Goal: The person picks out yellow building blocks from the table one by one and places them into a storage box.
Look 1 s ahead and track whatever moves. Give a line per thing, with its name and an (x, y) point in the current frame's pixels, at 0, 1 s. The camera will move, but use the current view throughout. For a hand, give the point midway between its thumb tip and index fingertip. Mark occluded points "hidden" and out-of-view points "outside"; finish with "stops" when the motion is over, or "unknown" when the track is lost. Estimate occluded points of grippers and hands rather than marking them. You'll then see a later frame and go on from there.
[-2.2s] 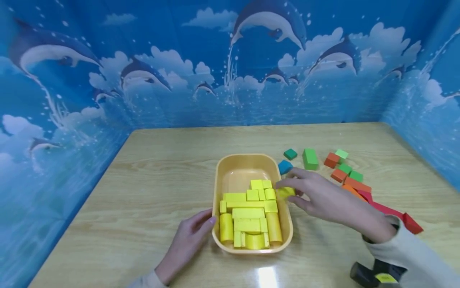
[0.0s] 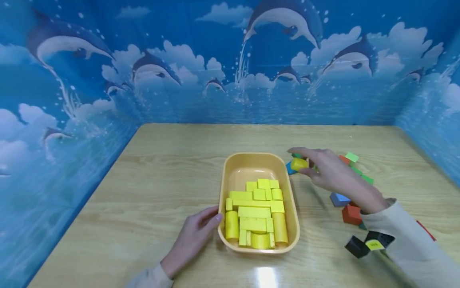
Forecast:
short yellow cylinder block: (300, 165) (240, 186)
right hand: (289, 166) (235, 186)

